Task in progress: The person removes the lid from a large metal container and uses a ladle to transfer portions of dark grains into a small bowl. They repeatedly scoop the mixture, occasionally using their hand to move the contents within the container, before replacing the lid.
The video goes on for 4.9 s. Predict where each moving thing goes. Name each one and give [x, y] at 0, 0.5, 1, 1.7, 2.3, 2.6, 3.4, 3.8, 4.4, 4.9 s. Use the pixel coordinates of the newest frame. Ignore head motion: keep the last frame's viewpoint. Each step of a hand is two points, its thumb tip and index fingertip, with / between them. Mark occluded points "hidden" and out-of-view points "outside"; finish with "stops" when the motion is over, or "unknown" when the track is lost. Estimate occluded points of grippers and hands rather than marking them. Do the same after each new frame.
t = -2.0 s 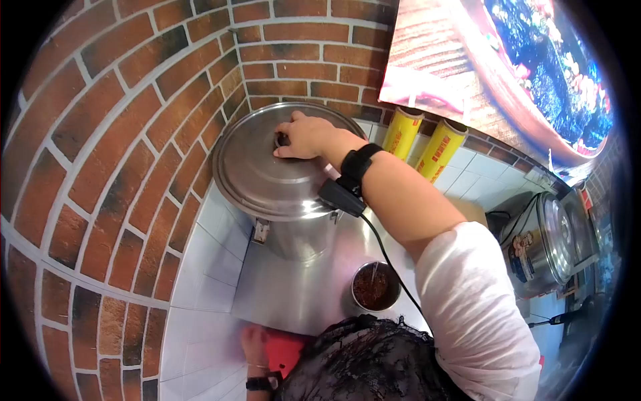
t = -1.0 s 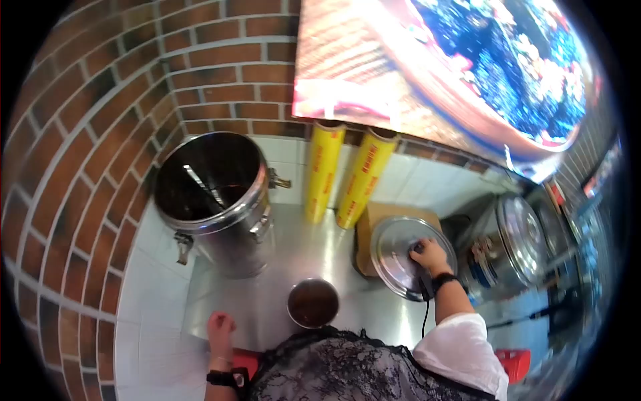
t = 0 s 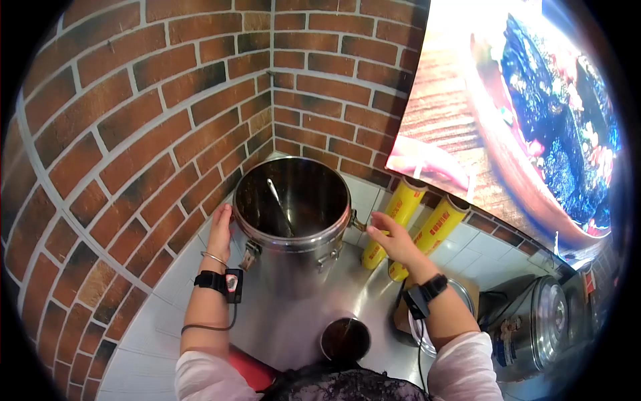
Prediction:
large steel pot: [293, 219] [294, 216] [294, 219] [314, 243] [318, 264] [308, 274] [318, 285] [320, 287] [317, 291] [311, 290]
left hand: [226, 203]/[232, 202] [227, 187]/[248, 193] [228, 191]/[252, 195] [237, 216]/[265, 216] [227, 241]/[255, 235] [220, 251]/[246, 239] [241, 258]/[261, 242] [252, 248]/[249, 237] [243, 244]/[234, 229] [232, 247]/[250, 244]
right hand: [368, 228]/[374, 213] [340, 214]/[344, 199] [344, 219]/[349, 196] [377, 254]/[378, 225] [390, 285]/[391, 252] [382, 298]/[381, 263] [389, 311]/[388, 277] stops

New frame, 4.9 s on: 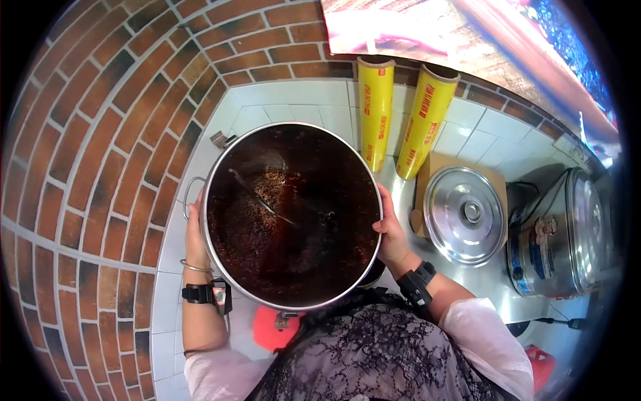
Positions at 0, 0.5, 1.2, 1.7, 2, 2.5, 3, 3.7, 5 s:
large steel pot: [291, 216] [285, 212] [288, 226] [276, 216] [261, 217] [272, 222] [272, 241] [277, 240] hidden
small steel bowl: [374, 273] [374, 273] [374, 273] [374, 273] [374, 273] [374, 273] [374, 273] [374, 273] [397, 245]
left hand: [191, 201]/[214, 190] [196, 189]/[217, 182] [176, 208]/[197, 181] [193, 201]/[189, 181] [192, 217]/[184, 199] [192, 224]/[184, 207] [193, 236]/[184, 217] [193, 241]/[185, 222] unknown
right hand: [378, 225]/[370, 179] [372, 227]/[366, 178] [372, 236]/[366, 193] [361, 228]/[358, 182] [345, 216]/[335, 179] [366, 220]/[349, 191] unknown

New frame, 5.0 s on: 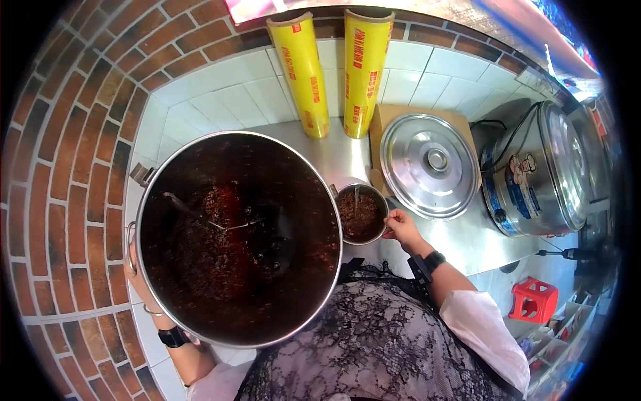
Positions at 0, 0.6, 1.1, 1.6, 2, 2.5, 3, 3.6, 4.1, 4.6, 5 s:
long-handled metal ladle: [205, 220] [205, 220] hidden hidden hidden hidden hidden [219, 240] [249, 237] [280, 238] [318, 234]
right hand: [384, 217]/[387, 218] [335, 210]/[333, 196] [234, 215]/[231, 210] [264, 257]/[256, 250] [271, 277]/[270, 267] [259, 264]/[246, 250] [215, 243]/[221, 236] [205, 239]/[203, 245] [241, 223]/[235, 235] [306, 213]/[293, 226] [349, 211]/[334, 223]

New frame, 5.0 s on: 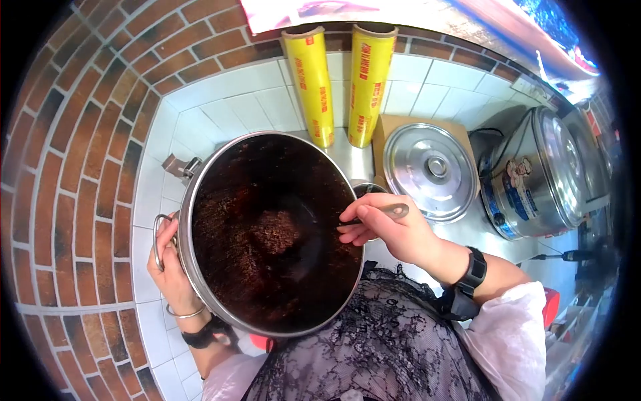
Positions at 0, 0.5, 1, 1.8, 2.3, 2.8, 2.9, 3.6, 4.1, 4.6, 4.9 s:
large steel pot: [271, 234] [271, 239] [256, 245] [247, 245] [249, 239] [257, 233] [258, 231] [264, 229] stops
long-handled metal ladle: [334, 225] [343, 225] [325, 227] [314, 228] [326, 224] [353, 208] [367, 203] [405, 212] [386, 235] [398, 230] [420, 217]
left hand: [169, 242]/[178, 220] [169, 260]/[176, 238] [162, 275]/[167, 257] [157, 276]/[159, 256] [151, 263]/[155, 244] [158, 253]/[166, 233] [159, 251]/[167, 230] [163, 248]/[172, 226] stops
right hand: [361, 204]/[347, 216] [375, 207]/[359, 219] [363, 209]/[348, 218] [347, 213]/[333, 220] [357, 210]/[344, 219] [409, 191]/[389, 201] [433, 186]/[411, 197] [435, 237]/[424, 232] [405, 269]/[398, 263] [414, 257]/[406, 251] [456, 220]/[445, 221]

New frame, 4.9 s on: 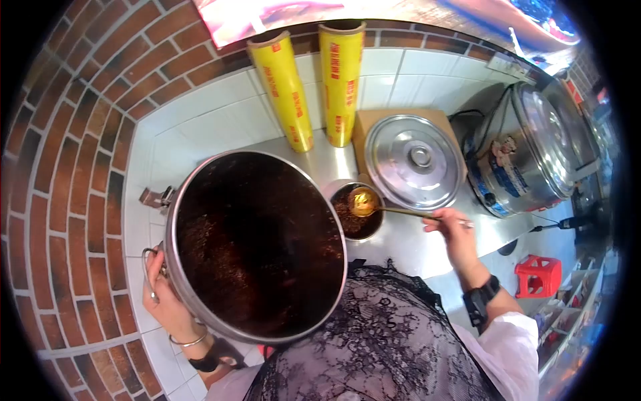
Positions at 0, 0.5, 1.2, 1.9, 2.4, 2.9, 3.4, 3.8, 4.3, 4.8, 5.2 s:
long-handled metal ladle: [409, 212] [302, 230] [251, 278] [254, 263] [258, 257] [268, 248] [273, 255] [280, 250] [327, 218] [408, 198] [395, 210]
right hand: [446, 210]/[435, 212] [345, 240]/[333, 238] [248, 278]/[249, 276] [246, 266]/[246, 273] [260, 246]/[257, 260] [285, 230]/[278, 244] [293, 235]/[285, 250] [302, 229]/[293, 244] [389, 192]/[370, 208] [480, 184]/[463, 197] [417, 230]/[410, 224]

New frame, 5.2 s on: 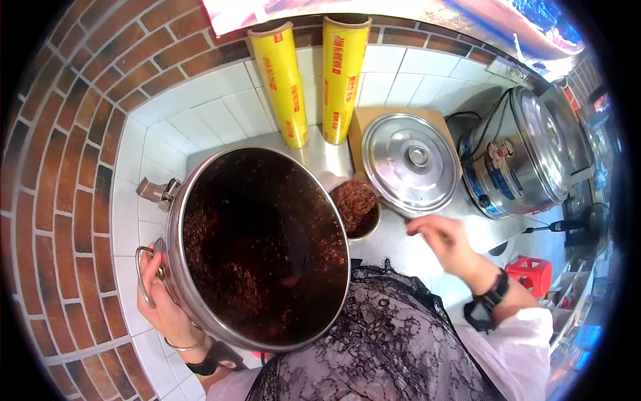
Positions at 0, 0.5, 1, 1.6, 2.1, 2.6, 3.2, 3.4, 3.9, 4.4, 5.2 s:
long-handled metal ladle: [398, 211] [375, 231] [388, 227] [427, 202] [242, 257] [212, 270] [220, 247] [231, 239] [261, 245] [312, 245] [429, 208]
right hand: [420, 231]/[412, 225] [404, 269]/[397, 260] [407, 258]/[400, 251] [490, 203]/[475, 207] [260, 268]/[255, 260] [210, 271]/[211, 263] [209, 254]/[205, 262] [221, 242]/[216, 254] [283, 236]/[273, 248] [343, 239]/[332, 249] [489, 213]/[473, 224]

